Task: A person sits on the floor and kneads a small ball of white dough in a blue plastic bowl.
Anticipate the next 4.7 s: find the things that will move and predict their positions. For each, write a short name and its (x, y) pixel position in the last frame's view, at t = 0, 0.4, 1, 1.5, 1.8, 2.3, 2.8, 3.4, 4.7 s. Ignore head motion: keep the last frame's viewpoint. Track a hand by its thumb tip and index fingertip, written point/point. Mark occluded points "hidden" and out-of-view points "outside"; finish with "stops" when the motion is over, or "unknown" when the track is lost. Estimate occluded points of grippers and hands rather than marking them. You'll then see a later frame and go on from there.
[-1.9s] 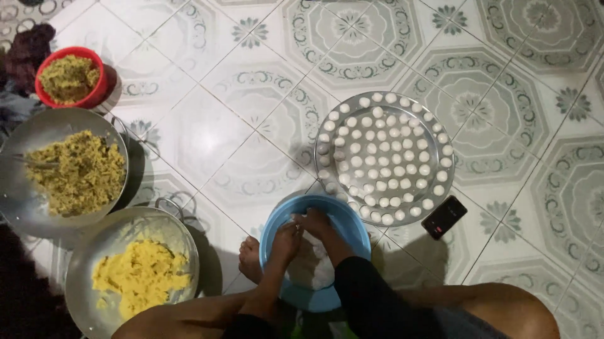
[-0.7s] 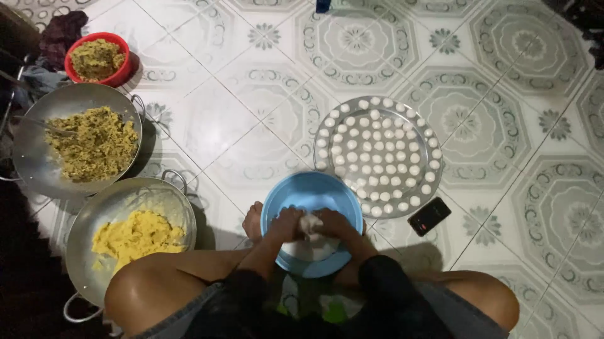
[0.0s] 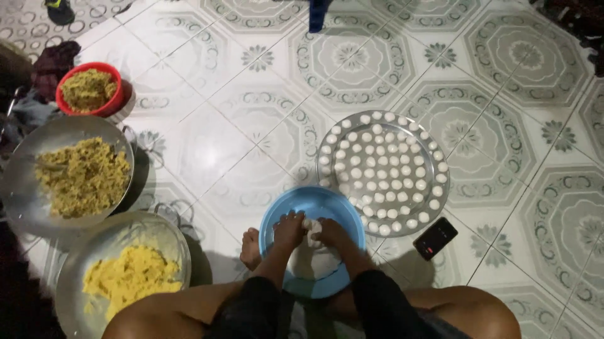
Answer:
white dough: (311, 250) (306, 253) (307, 248) (304, 243) (298, 251) (310, 261) (306, 251) (303, 252) (299, 253)
left hand: (305, 231)/(302, 218) (302, 232)/(297, 216) (303, 244)/(300, 216) (308, 245)/(308, 222) (312, 269)/(314, 250) (304, 258)/(299, 247) (296, 252)/(299, 228) (301, 267)/(300, 228) (277, 224)/(283, 230)
right hand: (310, 236)/(316, 220) (310, 230)/(318, 221) (309, 239)/(315, 220) (320, 235)/(318, 224) (298, 221)/(310, 220) (310, 260)/(313, 239) (315, 244)/(312, 225) (318, 259)/(318, 228) (282, 220)/(305, 213)

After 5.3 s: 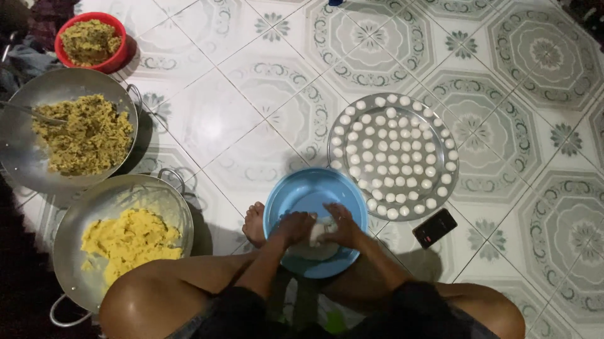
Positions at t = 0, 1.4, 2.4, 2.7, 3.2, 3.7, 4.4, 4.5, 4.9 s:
white dough: (315, 239) (313, 231) (312, 248) (320, 249) (319, 234) (310, 238) (306, 248) (307, 249) (316, 242)
left hand: (318, 218)/(312, 221) (310, 229)/(311, 199) (302, 215)/(296, 209) (322, 253)/(311, 234) (314, 239)/(309, 216) (308, 220)/(307, 202) (294, 199)/(296, 201) (307, 219)/(305, 218) (310, 256)/(306, 229)
right hand: (318, 239)/(323, 203) (314, 224)/(324, 202) (308, 229)/(302, 221) (331, 251)/(312, 230) (326, 229)/(321, 211) (326, 217)/(334, 239) (305, 240)/(303, 220) (312, 251)/(307, 231) (318, 259)/(315, 222)

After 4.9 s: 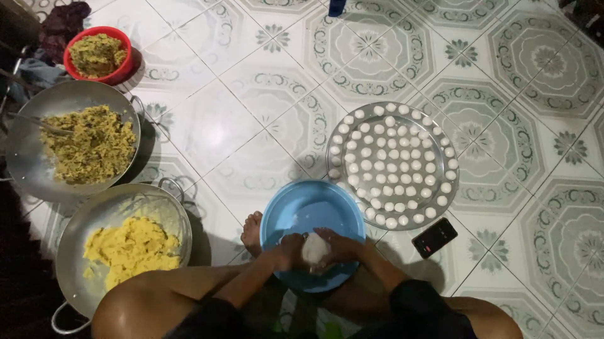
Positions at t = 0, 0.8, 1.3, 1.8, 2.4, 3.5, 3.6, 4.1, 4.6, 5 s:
white dough: (314, 250) (313, 254) (311, 248) (309, 244) (303, 255) (310, 247) (313, 250) (314, 246) (310, 246) (301, 252)
left hand: (309, 264)/(305, 237) (309, 256)/(305, 226) (309, 250)/(309, 218) (308, 232)/(306, 212) (296, 220)/(294, 219) (309, 242)/(312, 222) (308, 250)/(310, 223) (314, 243)/(314, 218) (305, 219)/(300, 212) (299, 238)/(293, 231)
right hand: (315, 267)/(313, 230) (314, 250)/(318, 223) (318, 241)/(322, 215) (328, 216)/(336, 229) (298, 234)/(293, 222) (319, 240)/(318, 220) (316, 247)/(317, 222) (318, 239)/(318, 215) (311, 248)/(328, 235) (284, 216)/(294, 212)

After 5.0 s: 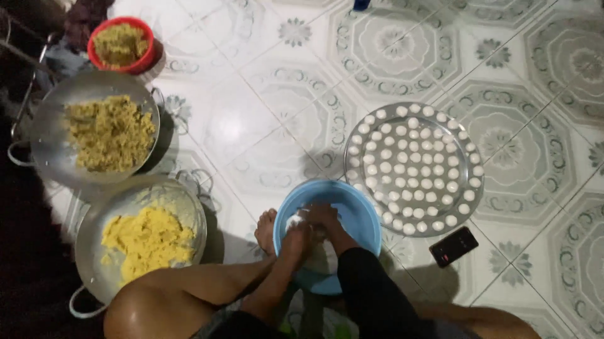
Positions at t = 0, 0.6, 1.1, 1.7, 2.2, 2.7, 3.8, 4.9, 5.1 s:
white dough: (314, 245) (329, 265) (329, 251) (327, 254) (327, 245) (322, 233) (330, 249) (320, 236) (321, 235)
left hand: (313, 231)/(307, 223) (330, 259)/(322, 248) (324, 259)/(325, 237) (325, 262)/(322, 224) (326, 250)/(323, 218) (317, 212)/(319, 201) (327, 247)/(318, 238) (320, 245)/(318, 216) (325, 251)/(323, 215)
right hand: (300, 207)/(310, 203) (334, 248)/(333, 241) (340, 262)/(329, 233) (328, 247)/(332, 227) (333, 238)/(332, 215) (338, 221)/(340, 237) (330, 229)/(331, 215) (331, 242)/(331, 214) (332, 241)/(331, 211)

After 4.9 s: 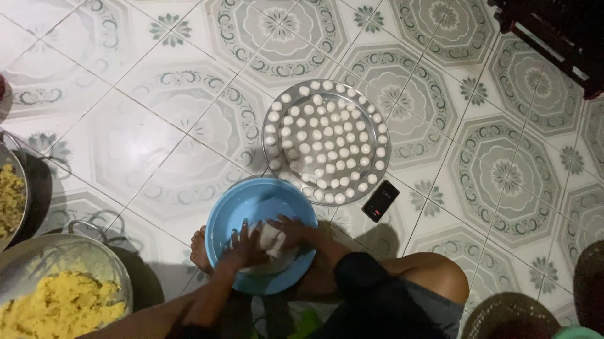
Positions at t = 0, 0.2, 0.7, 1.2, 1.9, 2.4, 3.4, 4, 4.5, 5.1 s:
white dough: (266, 247) (266, 247) (253, 241) (262, 253) (289, 265) (284, 266) (274, 247) (268, 249) (257, 264) (279, 266)
left hand: (269, 257)/(257, 227) (276, 260)/(262, 225) (256, 237)/(254, 205) (263, 254)/(258, 248) (280, 254)/(274, 254) (282, 281)/(273, 246) (270, 255)/(260, 219) (256, 244)/(249, 223) (239, 218)/(239, 216) (281, 285)/(271, 249)
right hand: (279, 249)/(270, 220) (278, 250)/(268, 219) (264, 235)/(278, 212) (237, 227)/(246, 220) (286, 251)/(281, 233) (291, 272)/(276, 244) (274, 240)/(270, 214) (254, 209)/(260, 206) (251, 254)/(250, 235) (292, 273)/(271, 240)

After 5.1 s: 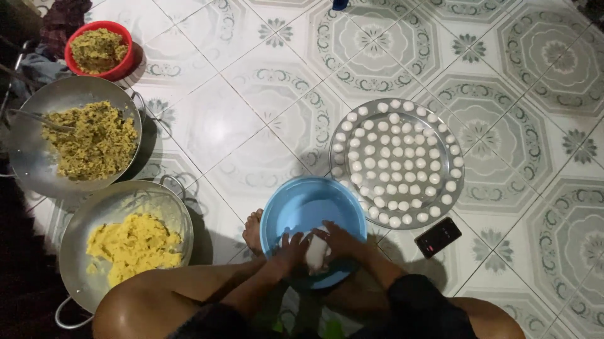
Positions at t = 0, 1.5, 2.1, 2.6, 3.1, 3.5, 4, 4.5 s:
white dough: (314, 252) (308, 230) (302, 244) (315, 253) (315, 243) (314, 237) (312, 236) (305, 234)
left hand: (311, 269)/(311, 234) (312, 223)/(307, 196) (293, 229)/(287, 233) (314, 245)/(309, 236) (313, 259)/(312, 227) (312, 240)/(310, 211) (315, 240)/(306, 211) (303, 225)/(300, 197)
right hand: (324, 263)/(313, 227) (314, 226)/(317, 235) (287, 217)/(287, 207) (321, 240)/(325, 221) (322, 249)/(317, 224) (319, 228)/(321, 210) (322, 233)/(317, 207) (303, 235)/(323, 236)

